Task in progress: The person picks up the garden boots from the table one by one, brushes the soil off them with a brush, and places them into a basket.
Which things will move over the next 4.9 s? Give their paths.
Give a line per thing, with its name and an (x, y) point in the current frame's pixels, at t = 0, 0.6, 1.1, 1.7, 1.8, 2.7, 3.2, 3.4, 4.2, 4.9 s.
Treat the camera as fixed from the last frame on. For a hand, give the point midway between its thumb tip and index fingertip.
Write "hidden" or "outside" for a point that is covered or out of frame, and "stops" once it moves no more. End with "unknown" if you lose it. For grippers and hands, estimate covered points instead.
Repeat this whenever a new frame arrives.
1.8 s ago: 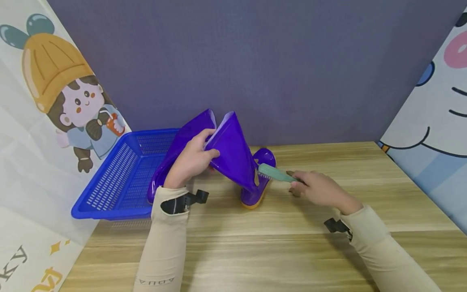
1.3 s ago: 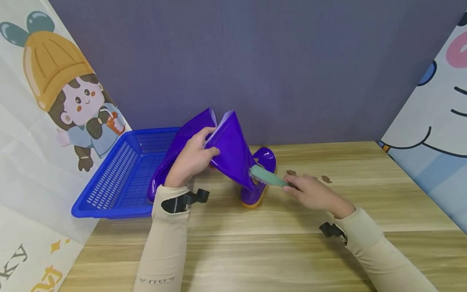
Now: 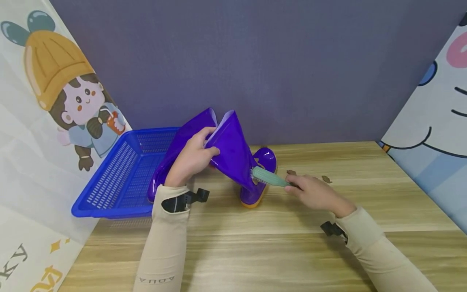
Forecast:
purple rubber boot: (241, 161) (241, 160) (240, 161) (241, 161) (240, 161) (244, 160) (244, 156) stops
green scrubbing brush: (275, 179) (285, 173) (278, 172) (284, 180) (287, 178) (291, 168) (289, 167) (289, 167) (291, 164) (283, 165)
left hand: (220, 140) (221, 140) (220, 140) (220, 140) (220, 140) (231, 143) (235, 135) (233, 131) (228, 127) (230, 128)
right hand: (290, 192) (299, 185) (293, 185) (301, 190) (304, 188) (304, 178) (302, 178) (302, 178) (304, 176) (294, 177)

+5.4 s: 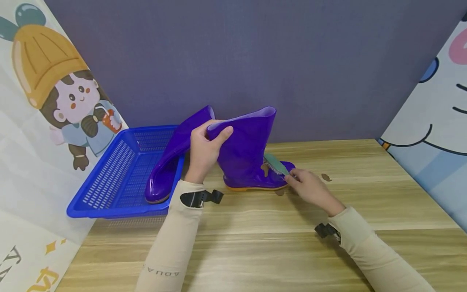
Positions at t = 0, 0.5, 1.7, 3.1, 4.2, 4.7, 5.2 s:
left hand: (232, 125) (228, 125) (226, 124) (225, 124) (222, 126) (221, 125) (227, 121)

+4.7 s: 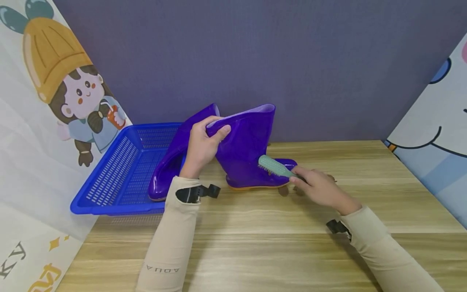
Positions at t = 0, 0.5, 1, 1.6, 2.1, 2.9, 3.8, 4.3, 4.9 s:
purple rubber boot: (247, 152) (250, 146) (259, 131) (259, 131) (259, 132) (263, 130) (265, 130) (267, 129) (256, 151)
green scrubbing brush: (280, 170) (291, 163) (289, 150) (289, 154) (294, 143) (297, 137) stops
left hand: (230, 124) (235, 120) (241, 107) (247, 117) (242, 117) (245, 108) (246, 105) (243, 101) (242, 97)
right hand: (294, 181) (302, 173) (303, 155) (303, 158) (306, 148) (309, 144) stops

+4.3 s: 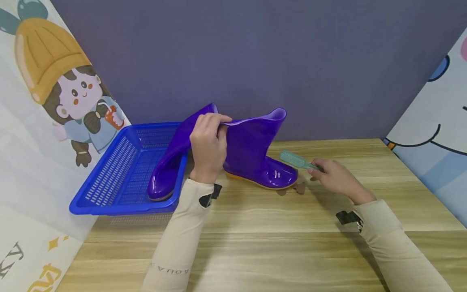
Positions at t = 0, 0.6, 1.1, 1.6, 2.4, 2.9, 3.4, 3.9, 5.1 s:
purple rubber boot: (252, 153) (237, 177) (242, 174) (244, 174) (241, 171) (248, 167) (255, 163) stops
green scrubbing brush: (300, 161) (299, 162) (298, 162) (299, 161) (299, 162) (299, 155) (299, 147) (281, 140) (276, 143)
left hand: (228, 118) (228, 114) (230, 117) (241, 134) (249, 144) (254, 141) (255, 139) (257, 141) (256, 144)
right hand: (313, 172) (311, 172) (311, 172) (312, 172) (312, 172) (310, 166) (308, 162) (291, 159) (284, 157)

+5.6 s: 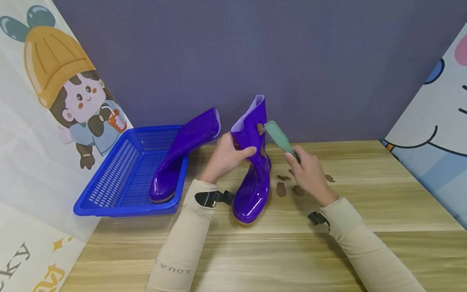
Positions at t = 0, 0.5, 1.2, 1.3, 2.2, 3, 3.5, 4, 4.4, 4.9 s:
green scrubbing brush: (282, 141) (291, 135) (272, 161) (272, 160) (282, 149) (276, 157) (279, 149) (275, 157) (282, 153) (268, 160)
left hand: (254, 144) (251, 143) (243, 143) stops
right hand: (290, 156) (299, 152) (284, 173) (282, 173) (293, 164) (288, 171) (290, 166) (286, 170) (293, 167) (282, 175)

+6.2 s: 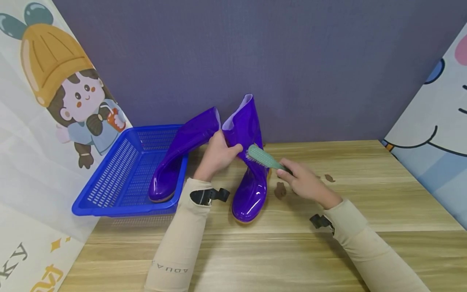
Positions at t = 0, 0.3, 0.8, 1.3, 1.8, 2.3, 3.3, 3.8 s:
green scrubbing brush: (268, 160) (280, 154) (289, 151) (276, 160) (280, 155) (278, 162) (276, 163) (278, 168)
right hand: (282, 174) (292, 169) (301, 166) (288, 173) (292, 170) (288, 176) (287, 173) (291, 178)

